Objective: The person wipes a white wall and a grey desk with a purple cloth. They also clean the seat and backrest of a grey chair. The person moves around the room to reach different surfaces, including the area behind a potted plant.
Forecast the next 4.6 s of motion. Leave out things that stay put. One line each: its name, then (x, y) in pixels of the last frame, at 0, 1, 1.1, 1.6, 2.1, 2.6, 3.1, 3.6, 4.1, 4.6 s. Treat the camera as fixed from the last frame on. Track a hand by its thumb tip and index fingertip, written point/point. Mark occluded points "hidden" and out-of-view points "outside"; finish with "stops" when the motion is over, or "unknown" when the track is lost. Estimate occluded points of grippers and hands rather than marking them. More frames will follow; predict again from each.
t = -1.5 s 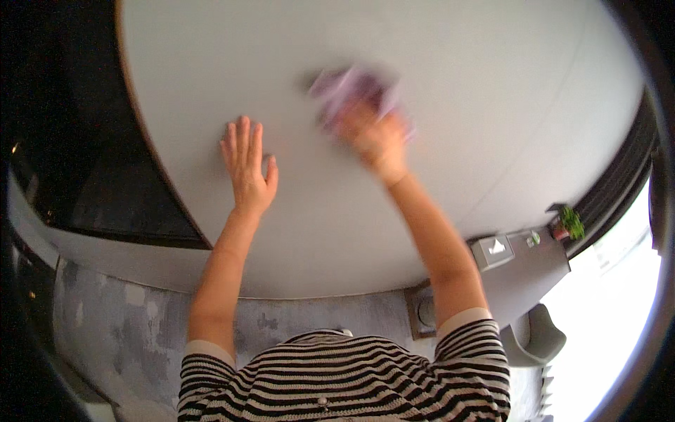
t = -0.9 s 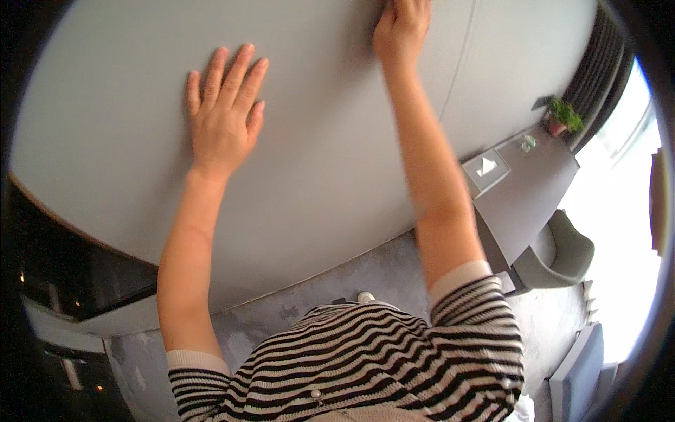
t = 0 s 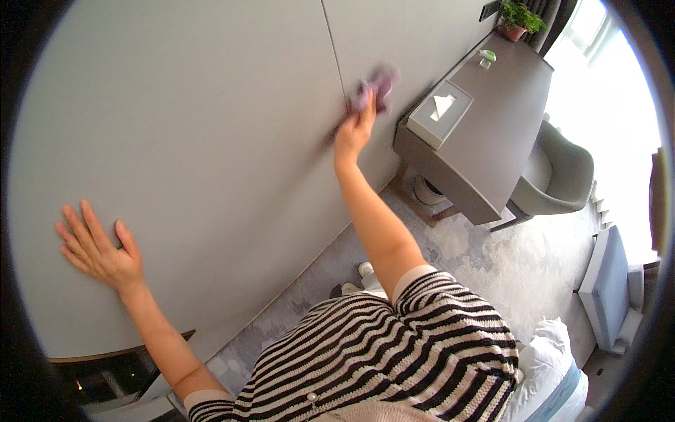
purple cloth: (374, 91) outside (403, 39) outside (458, 43) outside (441, 61) (250, 115) (242, 69) (292, 200)
left hand: (117, 219)/(86, 199) (115, 226)/(87, 206) (124, 188)/(97, 161) (246, 24)/outside (246, 23)/outside (234, 28)/outside (244, 66)/(227, 34) (187, 151)/(159, 127) (215, 195)/(188, 187) (220, 236)/(192, 232)
right hand: (355, 118)/(367, 100) outside (380, 56)/(390, 30) outside (461, 29)/(459, 27) outside (432, 57)/(436, 53) (300, 128)/(272, 127) (277, 70)/(254, 73) (306, 202)/(295, 210)

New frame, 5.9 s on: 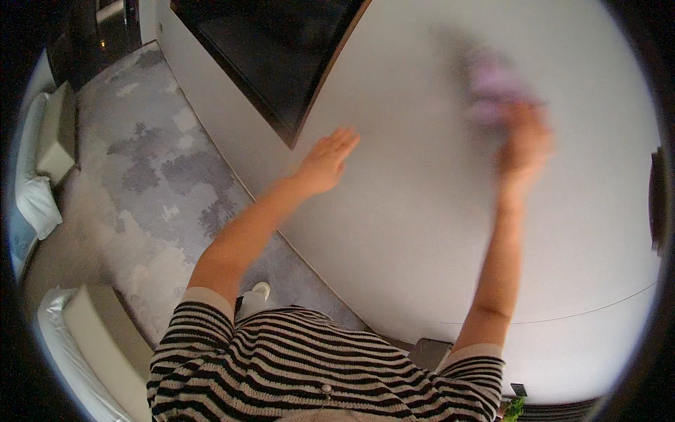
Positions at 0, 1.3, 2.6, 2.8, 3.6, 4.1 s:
purple cloth: (496, 87) (367, 237) (438, 309) (432, 369) (403, 384) outside
left hand: (338, 163)/(352, 138) (326, 219)/(331, 207) (435, 306)/(449, 302) (429, 368)/(441, 370) (395, 387)/(409, 387) outside
right hand: (500, 136)/(499, 107) (367, 251)/(362, 244) (353, 400)/(357, 397) (327, 415)/(330, 412) outside outside

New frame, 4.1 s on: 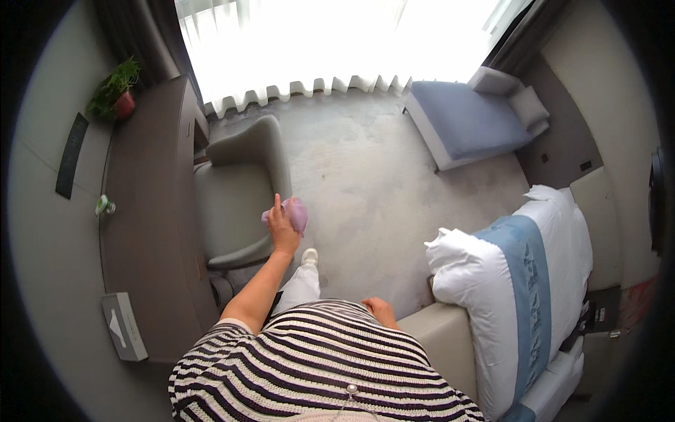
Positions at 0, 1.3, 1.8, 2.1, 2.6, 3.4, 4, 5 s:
purple cloth: (291, 215) (294, 253) (251, 249) (281, 248) (234, 262) (291, 249) (261, 134) (260, 144)
left hand: (293, 223)/(286, 200) (292, 252)/(276, 258) (250, 240)/(241, 244) (290, 243)/(269, 249) (238, 266)/(218, 275) (294, 238)/(278, 253) (274, 192)/(272, 205) (272, 188)/(270, 191)
right hand: (367, 304)/(363, 303) (269, 159)/(269, 159) (276, 152)/(275, 154) (278, 150)/(277, 152) (282, 149)/(280, 151) (281, 159)/(274, 161) (274, 139)/(265, 142) (253, 143)/(254, 149)

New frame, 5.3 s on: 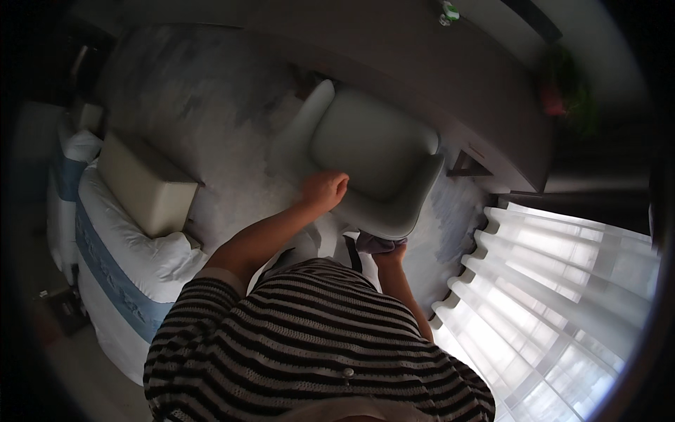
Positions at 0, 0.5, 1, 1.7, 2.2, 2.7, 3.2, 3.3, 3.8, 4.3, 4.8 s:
purple cloth: (378, 244) (382, 242) (304, 176) (285, 141) (323, 94) (284, 139) (404, 213) (421, 212) (407, 202) (424, 162) (486, 177)
left hand: (344, 182)/(345, 178) (296, 176)/(297, 169) (242, 182)/(241, 174) (270, 157)/(265, 141) (301, 157)/(292, 139) (308, 146)/(292, 121) (341, 166)/(331, 164) (338, 165)/(329, 163) (327, 174)/(318, 176) (325, 184)/(319, 186) (328, 184)/(323, 181)
right hand: (397, 226)/(388, 214) (382, 236)/(394, 212) (300, 178)/(299, 154) (279, 150)/(283, 139) (315, 101)/(319, 95) (299, 142)/(297, 135) (397, 216)/(399, 204) (412, 211)/(413, 203) (400, 210)/(408, 198) (412, 164)/(420, 153) (485, 176)/(494, 171)

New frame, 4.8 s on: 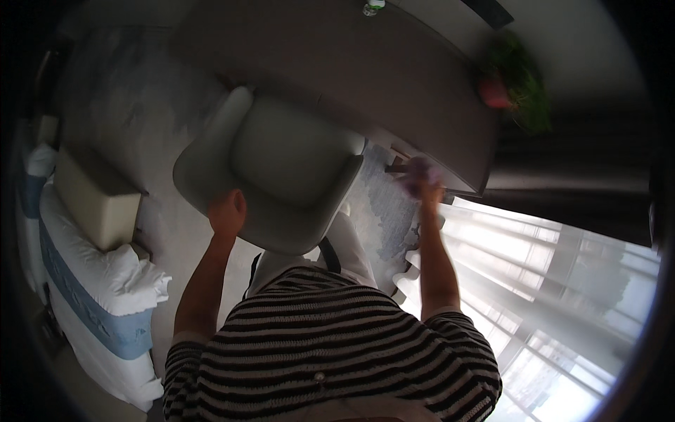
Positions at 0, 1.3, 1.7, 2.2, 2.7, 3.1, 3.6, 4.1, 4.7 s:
purple cloth: (418, 177) (405, 117) (476, 166) (463, 120) (356, 81) (285, 16) (326, 51) (414, 114) (486, 192)
left hand: (240, 196)/(236, 194) (220, 191)/(206, 181) (218, 195)/(207, 185) (214, 210)/(205, 201) (219, 222)/(211, 213) (246, 190)/(231, 178) (374, 134)/(370, 109) (377, 130)/(365, 101) (391, 139)/(379, 115)
right hand: (416, 176)/(427, 171) (402, 146)/(391, 119) (477, 181)/(476, 166) (446, 130)/(461, 116) (365, 106)/(358, 81) (277, 41)/(275, 22) (331, 76)/(323, 58) (402, 145)/(407, 123) (488, 192)/(492, 186)

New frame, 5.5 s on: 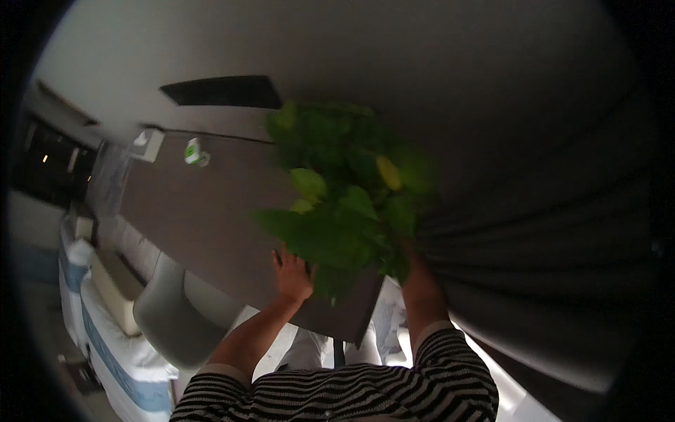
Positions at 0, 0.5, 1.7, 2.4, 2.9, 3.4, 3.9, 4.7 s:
purple cloth: hidden hidden (353, 305) (568, 122) (546, 22) (490, 86) (407, 70) (494, 143)
left hand: (315, 265)/(301, 244) (324, 266)/(306, 242) (304, 293)/(300, 270) (272, 242)/(261, 228) (267, 249)/(256, 235) (268, 248)/(257, 233) unknown
right hand: (405, 217)/(397, 214) (384, 289)/(373, 285) (336, 328)/(334, 311) (575, 153)/(610, 107) (544, 57)/(565, 29) (496, 120)/(486, 80) (401, 97)/(383, 86) (504, 145)/(501, 114)

